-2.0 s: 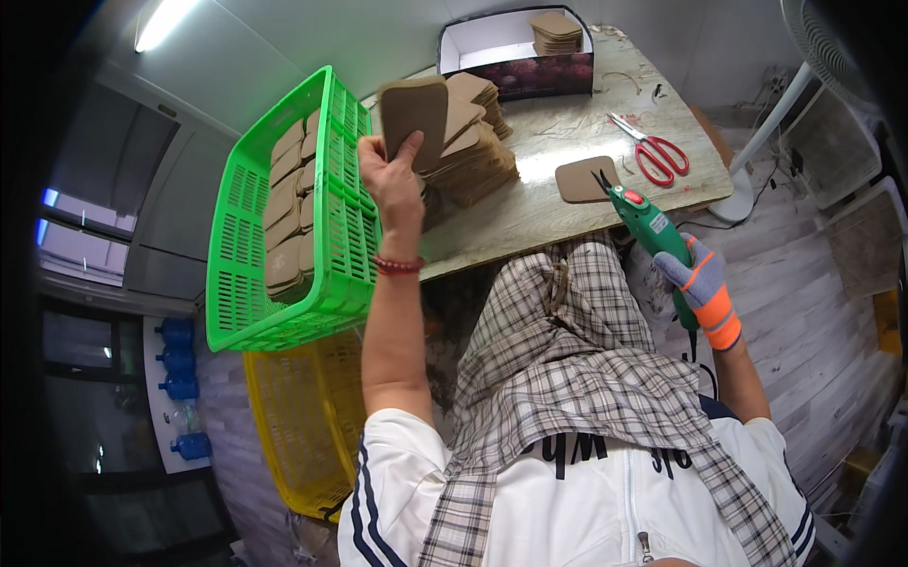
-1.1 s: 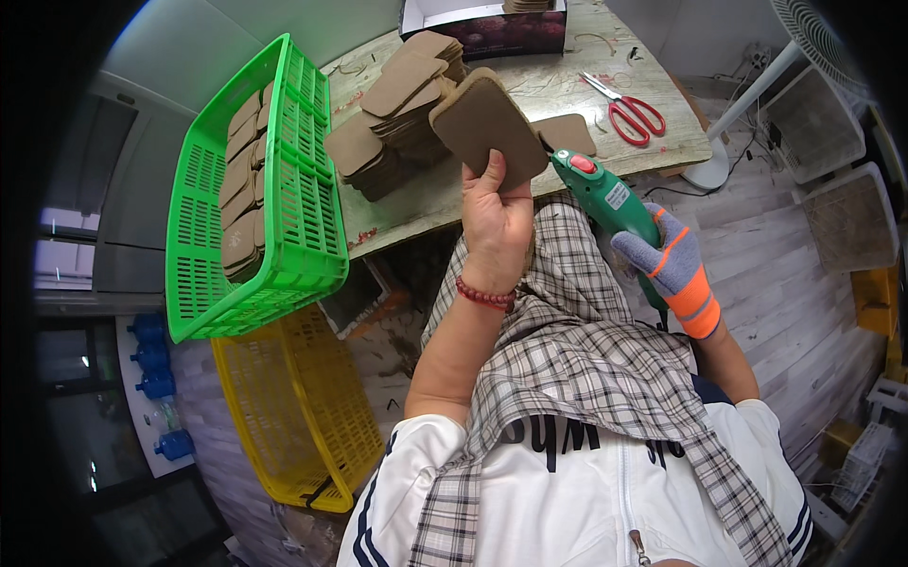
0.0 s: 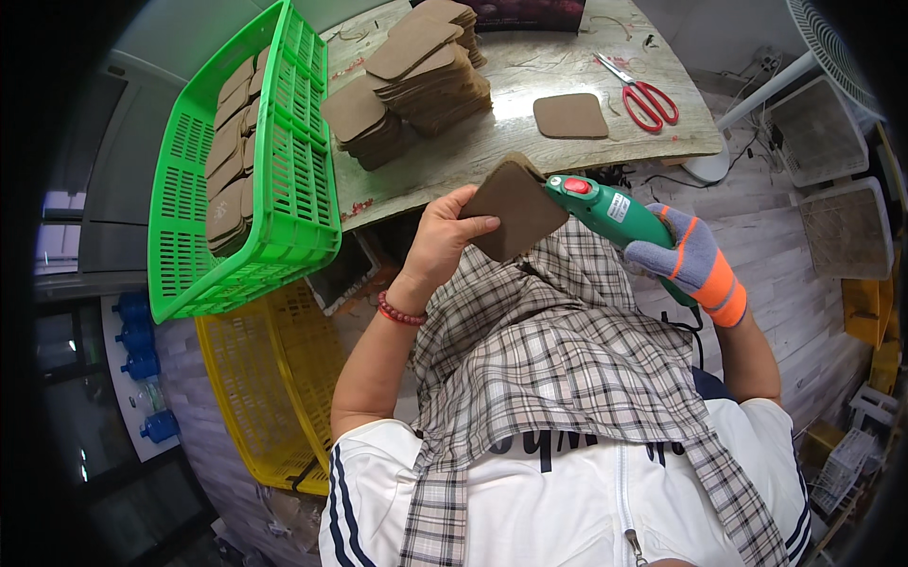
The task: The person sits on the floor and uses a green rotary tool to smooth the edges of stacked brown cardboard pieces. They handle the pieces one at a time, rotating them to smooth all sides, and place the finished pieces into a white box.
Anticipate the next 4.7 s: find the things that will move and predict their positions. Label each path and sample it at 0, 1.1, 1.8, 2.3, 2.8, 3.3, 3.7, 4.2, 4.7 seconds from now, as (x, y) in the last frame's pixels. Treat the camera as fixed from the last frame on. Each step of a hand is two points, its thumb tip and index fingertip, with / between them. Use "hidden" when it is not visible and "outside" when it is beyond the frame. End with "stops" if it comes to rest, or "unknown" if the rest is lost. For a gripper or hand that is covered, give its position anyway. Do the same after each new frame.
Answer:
green electric cutter: (613, 214) (565, 235) (677, 211) (628, 201) (601, 157) (608, 147) (615, 139) (641, 137) (626, 165)
brown cardboard piece: (514, 210) (496, 256) (575, 104) (596, 94) stops
brown cardboard piece: (411, 45) (411, 45) (411, 45) (413, 50) (391, 29) (466, 51) (506, 66) (526, 107) (531, 166)
left hand: (496, 220)/(502, 194) (491, 244)/(486, 197) (550, 105)/(533, 85) (392, 70)/(364, 52) (378, 45)/(364, 50) (465, 75)/(458, 61) (506, 95)/(491, 77) (512, 130)/(504, 111) (504, 174)/(508, 153)
right hand: (628, 251)/(629, 228) (581, 267)/(582, 241) (684, 231)/(685, 236) (637, 233)/(638, 219) (609, 190)/(615, 178) (612, 181)/(615, 174) (618, 174)/(622, 169) (652, 176)/(652, 163) (641, 202)/(641, 187)

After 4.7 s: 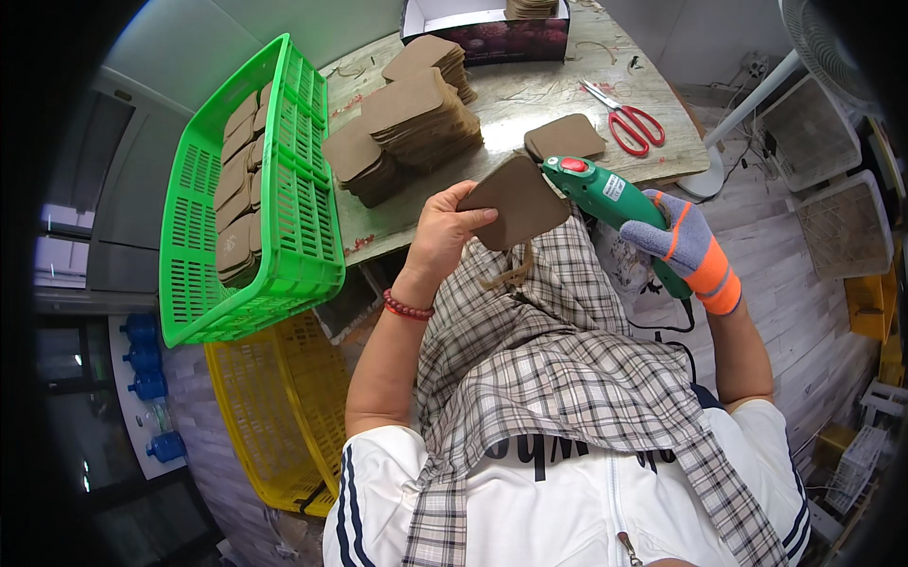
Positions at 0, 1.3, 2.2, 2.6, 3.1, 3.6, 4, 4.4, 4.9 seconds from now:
green electric cutter: (607, 194) (558, 239) (624, 235) (608, 226) (590, 196) (587, 183) (596, 173) (611, 171) (602, 200)
brown cardboard piece: (515, 203) (491, 271) (575, 132) stops
brown cardboard piece: (403, 99) (403, 99) (403, 99) (410, 100) (382, 109) (452, 115) (487, 131) (503, 163) (511, 208)
left hand: (494, 210)/(496, 189) (491, 255)/(500, 211) (459, 119)/(456, 95) (396, 117)/(379, 90) (395, 126)/(374, 120) (466, 134)/(448, 117) (504, 155)/(485, 134) (505, 183)/(497, 156) (495, 225)/(504, 194)
right hand: (622, 230)/(624, 214) (576, 272)/(577, 245) (636, 267)/(635, 246) (621, 262)/(622, 242) (599, 232)/(604, 214) (596, 218)/(601, 210) (602, 207)/(606, 201) (625, 207)/(626, 194) (615, 233)/(617, 217)

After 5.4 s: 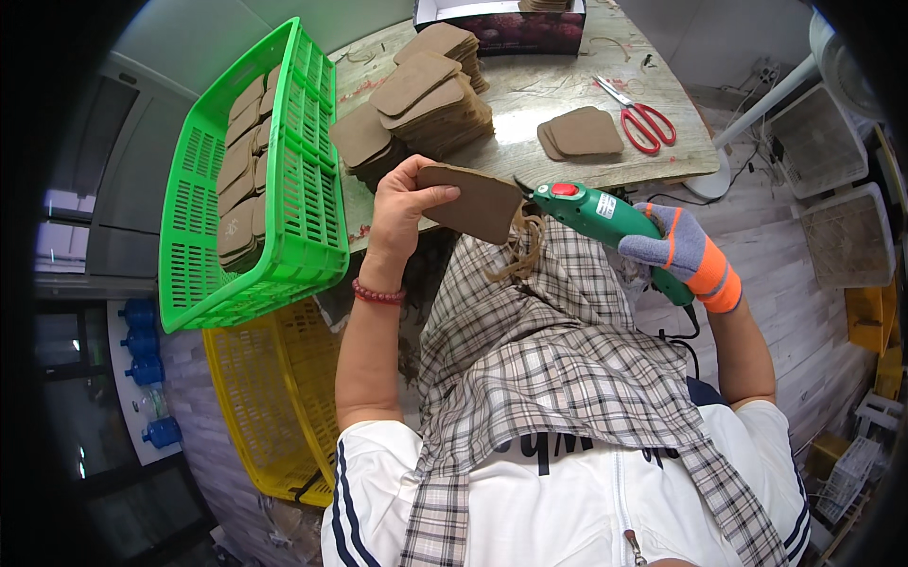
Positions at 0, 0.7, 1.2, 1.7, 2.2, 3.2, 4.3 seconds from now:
green electric cutter: (599, 215) (580, 224) (641, 210) (627, 205) (618, 195) (615, 169) (613, 207)
brown cardboard piece: (470, 201) (507, 247) (542, 154) (594, 122) stops
brown cardboard piece: (414, 82) (414, 82) (414, 82) (414, 82) (383, 70) (512, 129) (491, 202)
left hand: (456, 191)/(445, 174) (504, 231)/(504, 211) (532, 145)/(532, 129) (392, 94)/(366, 73) (376, 83)/(357, 90) (520, 152)/(503, 129) (478, 193)/(466, 174)
right hand: (620, 244)/(618, 229) (595, 258)/(596, 234) (651, 245)/(646, 226) (640, 240)/(639, 226) (626, 228)/(628, 213) (618, 203)/(624, 198) (629, 238)/(629, 224)

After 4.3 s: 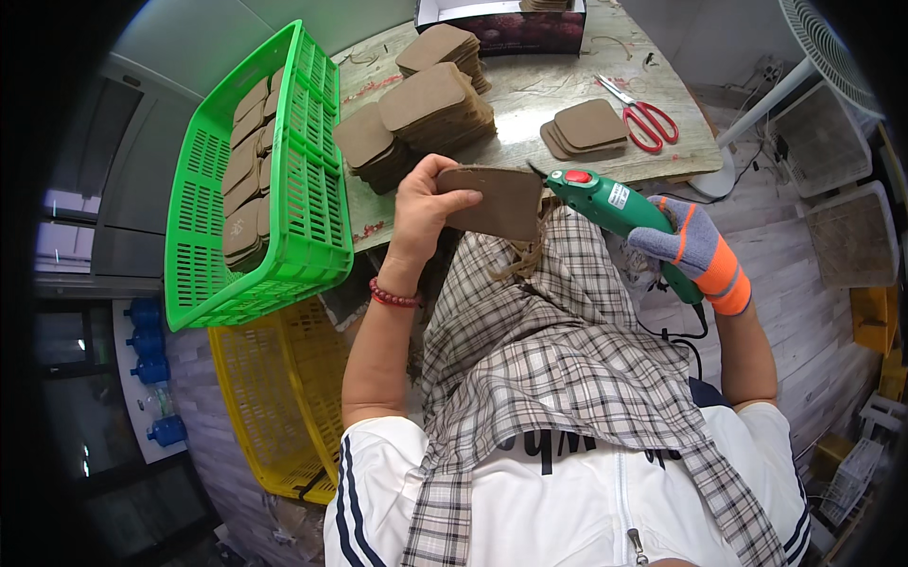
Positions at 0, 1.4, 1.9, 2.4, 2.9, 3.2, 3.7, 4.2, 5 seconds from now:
green electric cutter: (613, 206) (669, 202) (638, 217) (639, 192) (668, 193) (629, 200) (609, 195) (611, 180) (637, 166)
brown cardboard piece: (491, 201) (563, 177) (550, 189) (577, 179) (594, 118) stops
brown cardboard piece: (421, 95) (421, 95) (421, 95) (421, 95) (421, 95) (428, 95) (391, 91) (483, 86) (530, 143)
left hand: (479, 193)/(467, 174) (538, 154)/(538, 149) (533, 162)/(532, 156) (558, 153)/(562, 149) (513, 113)/(505, 77) (412, 109)/(392, 85) (392, 104)/(377, 108) (487, 108)/(473, 91) (526, 166)/(519, 140)
right hand: (629, 236)/(630, 222) (672, 232)/(678, 216) (643, 256)/(654, 224) (643, 227)/(651, 206) (670, 226)/(676, 213) (632, 235)/(642, 216) (613, 233)/(624, 208) (614, 213)/(620, 205) (645, 203)/(649, 194)

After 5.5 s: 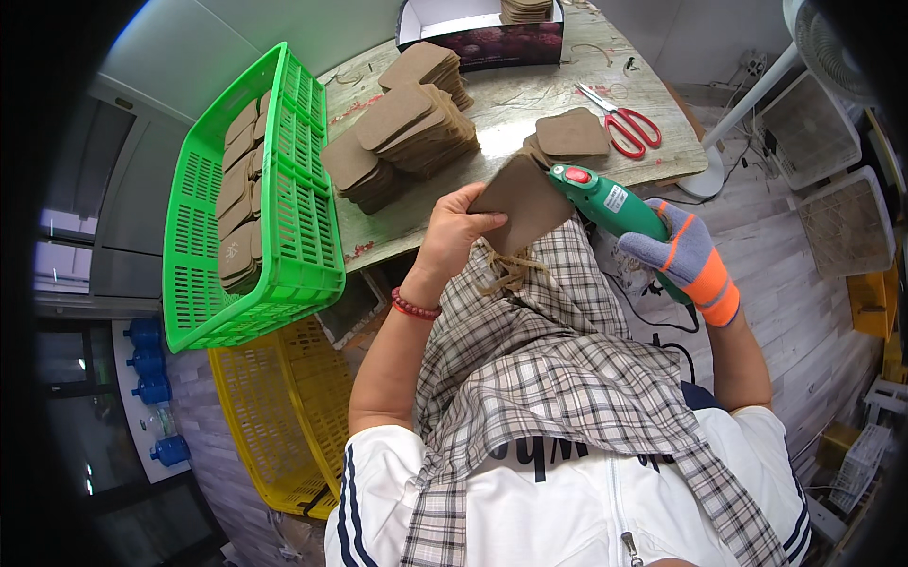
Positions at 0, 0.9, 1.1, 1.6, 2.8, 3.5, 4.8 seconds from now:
green electric cutter: (613, 204) (587, 233) (576, 232) (654, 191) (599, 201) (593, 190) (610, 203)
brown cardboard piece: (521, 204) (501, 239) (509, 254) (540, 167) (567, 133) stops
brown cardboard piece: (393, 115) (393, 115) (393, 115) (393, 115) (371, 102) (471, 120) (515, 211)
left hand: (502, 217)/(507, 188) (497, 220)/(491, 204) (507, 234)/(505, 206) (517, 158)/(516, 143) (376, 121)/(361, 118) (479, 141)/(463, 123) (495, 220)/(502, 196)
right hand: (622, 239)/(628, 218) (601, 266)/(605, 242) (591, 265)/(595, 241) (660, 225)/(659, 217) (607, 236)/(612, 220) (595, 227)/(603, 214) (621, 239)/(626, 219)

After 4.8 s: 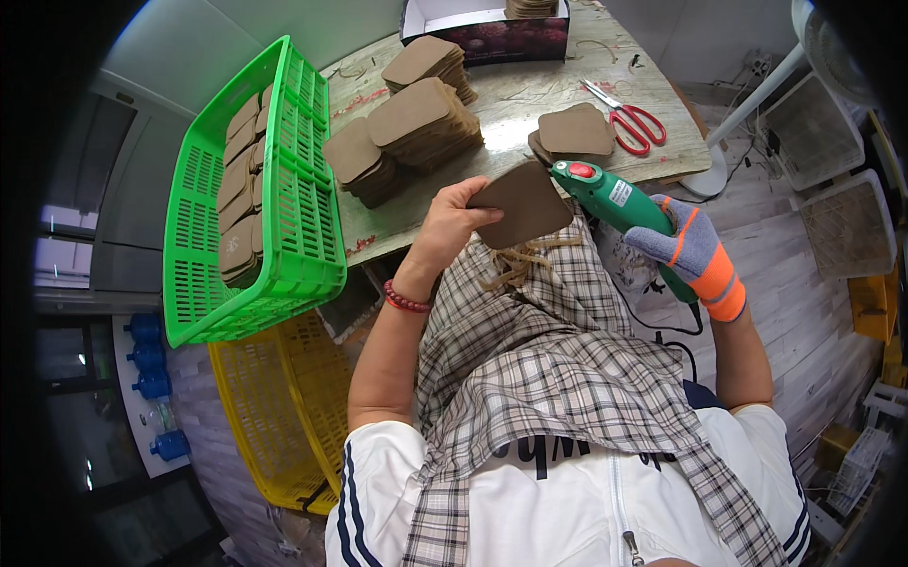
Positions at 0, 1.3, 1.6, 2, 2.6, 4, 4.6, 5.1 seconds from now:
green electric cutter: (616, 200) (645, 185) (679, 179) (633, 199) (602, 198) (588, 181) (620, 177) (611, 206)
brown cardboard piece: (519, 206) (547, 185) (574, 125) stops
brown cardboard piece: (409, 111) (409, 111) (409, 111) (409, 111) (402, 110) (479, 118) (510, 160) (524, 203)
left hand: (499, 215)/(506, 191) (524, 169)/(522, 150) (544, 123)/(532, 103) (388, 123)/(369, 105) (398, 131)/(382, 105) (493, 144)/(476, 124) (507, 183)/(500, 158) (504, 220)/(511, 189)
right hand: (626, 235)/(632, 216) (651, 218)/(653, 204) (689, 212)/(685, 208) (643, 230)/(647, 219) (612, 234)/(617, 217) (598, 214)/(603, 208) (630, 212)/(636, 201) (622, 241)/(628, 220)

